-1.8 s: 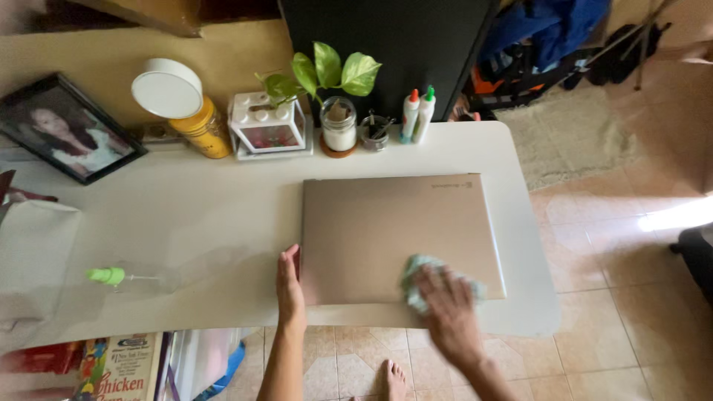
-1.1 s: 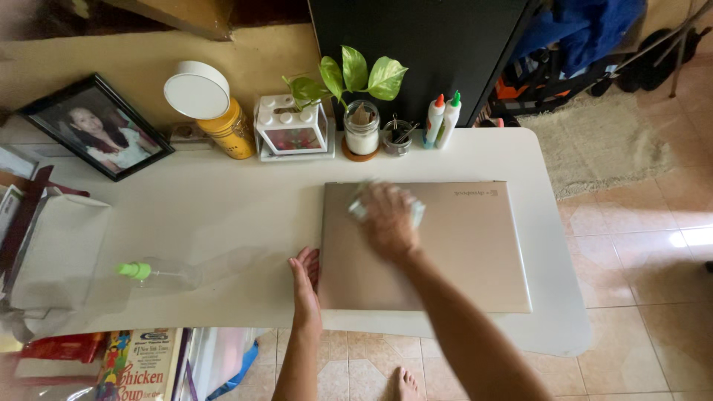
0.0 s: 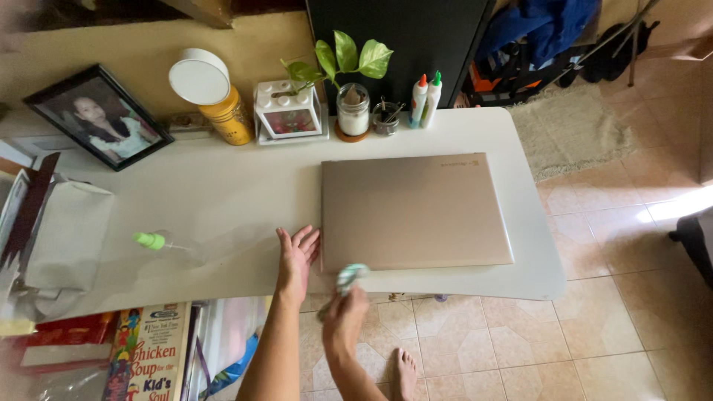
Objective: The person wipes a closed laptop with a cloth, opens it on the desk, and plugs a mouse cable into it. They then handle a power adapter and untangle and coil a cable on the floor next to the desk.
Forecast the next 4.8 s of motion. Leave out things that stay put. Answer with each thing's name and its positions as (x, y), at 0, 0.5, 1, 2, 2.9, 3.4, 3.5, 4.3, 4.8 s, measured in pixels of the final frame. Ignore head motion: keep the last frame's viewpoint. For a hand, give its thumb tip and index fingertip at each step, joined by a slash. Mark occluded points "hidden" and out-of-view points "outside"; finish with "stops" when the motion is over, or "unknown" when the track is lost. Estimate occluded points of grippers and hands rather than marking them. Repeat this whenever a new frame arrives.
rose-gold laptop: (412, 212) (404, 207) (403, 207) (389, 201) (395, 202) (412, 165) (412, 158) (397, 168) (397, 168)
green checkered cloth: (350, 278) (513, 256) (500, 242) (491, 237) (513, 243) (507, 240) (508, 237) (454, 242) (339, 188)
left hand: (278, 229)/(310, 223) (338, 232)/(312, 224) (325, 230)/(313, 223) (316, 225)/(299, 217) (409, 248)/(408, 223) (406, 67)/(400, 72) (405, 55)/(398, 55) (301, 227)/(300, 226) (277, 231)/(296, 227)
right hand: (342, 291)/(338, 288) (504, 254)/(508, 247) (483, 251)/(488, 242) (477, 247)/(483, 240) (488, 249)/(500, 241) (484, 248)/(494, 242) (484, 247)/(495, 242) (453, 258)/(434, 229) (342, 205)/(320, 186)

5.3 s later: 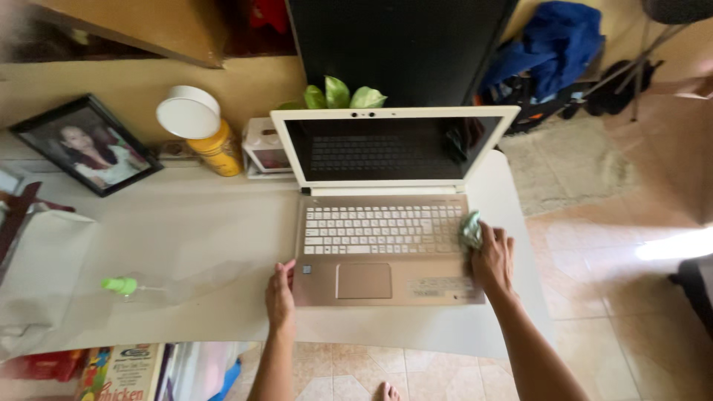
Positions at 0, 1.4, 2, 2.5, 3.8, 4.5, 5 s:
green checkered cloth: (471, 231) (478, 380) stops
left hand: (277, 265)/(293, 261) outside/(265, 390) outside unknown
right hand: (482, 251)/(479, 222) (334, 381)/(319, 371) outside unknown

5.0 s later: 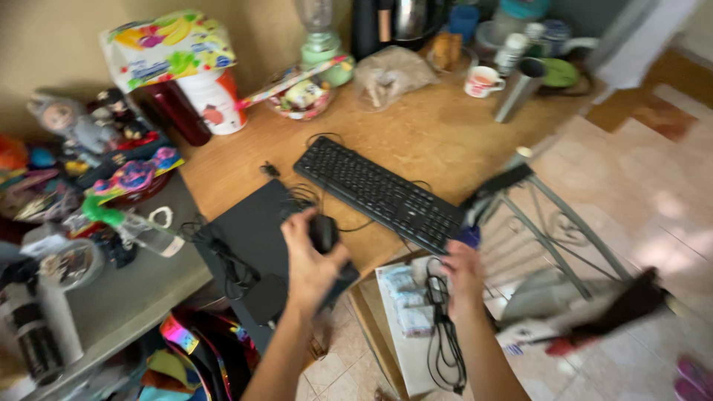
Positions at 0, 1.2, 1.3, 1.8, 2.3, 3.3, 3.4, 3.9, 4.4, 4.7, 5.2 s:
black wired mouse: (323, 233) outside outside hidden hidden hidden hidden hidden hidden hidden hidden

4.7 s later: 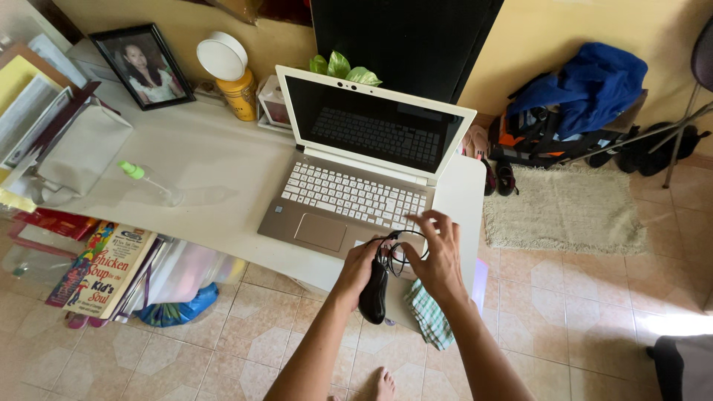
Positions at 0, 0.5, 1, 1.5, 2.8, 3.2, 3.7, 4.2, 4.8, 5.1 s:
green checkered cloth: (430, 314) (430, 314) (430, 314) (430, 314) (430, 314) (430, 314) (430, 314) (430, 314) (430, 314) (421, 298)
black wired mouse: (374, 295) (378, 300) (375, 294) (383, 296) (396, 279) (397, 285) (390, 286) (353, 268) (302, 250) (336, 258)
left hand: (376, 239)/(394, 244) (392, 246)/(402, 259) (377, 236)/(389, 237) (401, 243)/(403, 262) (391, 228)/(397, 245) (381, 234)/(393, 248) (378, 233)/(388, 246) (329, 223)/(337, 226) (261, 213)/(269, 215) (303, 219)/(312, 219)
right hand: (400, 247)/(409, 219) (398, 250)/(396, 239) (414, 239)/(412, 227) (414, 230)/(405, 240) (431, 238)/(427, 240) (437, 235)/(426, 226) (462, 245)/(460, 232) (522, 229)/(530, 214) (552, 229)/(558, 210) (421, 319)/(425, 287)

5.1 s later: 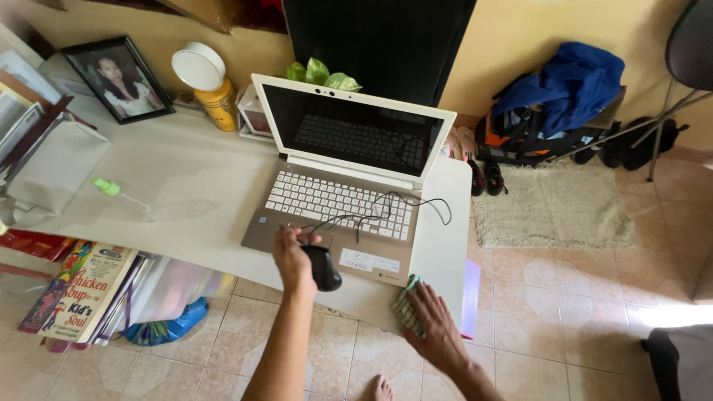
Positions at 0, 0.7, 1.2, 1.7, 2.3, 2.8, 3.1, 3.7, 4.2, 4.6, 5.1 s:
green checkered cloth: (410, 305) (235, 256) (219, 220) stops
black wired mouse: (322, 267) (298, 251) (288, 255) (375, 292) (397, 279) (399, 301) (399, 307) (386, 306) (389, 312) (396, 319) (397, 312)
left hand: (287, 229)/(297, 229) (279, 210)/(289, 215) (277, 205)/(288, 209) (391, 234)/(395, 247) (411, 234)/(421, 235) (415, 253)/(424, 257) (416, 262)/(424, 272) (388, 258)/(394, 271) (396, 266)/(396, 276) (394, 273)/(394, 283) (400, 267)/(402, 279)
right hand: (411, 326)/(414, 294) (228, 282)/(222, 260) (227, 296)/(233, 263) (396, 269)/(390, 255) (456, 246)/(454, 245) (439, 278)/(449, 258) (474, 250)/(472, 239) (431, 250)/(434, 243) (429, 263)/(428, 255) stops

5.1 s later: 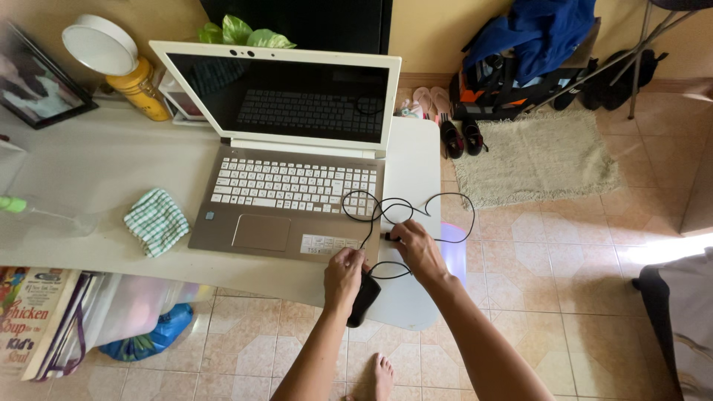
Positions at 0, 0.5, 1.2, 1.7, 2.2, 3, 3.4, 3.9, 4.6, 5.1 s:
black wired mouse: (363, 299) (361, 291) (361, 294) (368, 289) (402, 277) (389, 287) stops
left hand: (362, 249)/(365, 261) (362, 242)/(365, 252) (364, 245)/(368, 257) (358, 241)/(366, 249) (348, 178)/(355, 177) (368, 214)/(377, 209) (430, 217)/(433, 202) (396, 250)/(371, 230) (398, 275)/(383, 250) (373, 265)/(366, 254)
right hand: (393, 241)/(393, 236) (394, 242)/(391, 229) (388, 245)/(385, 232) (422, 240)/(424, 243) (405, 274)/(413, 248) (424, 246)/(427, 243) (450, 213)/(453, 208) (432, 253)/(441, 222) (416, 230)/(448, 214) (401, 243)/(406, 227)

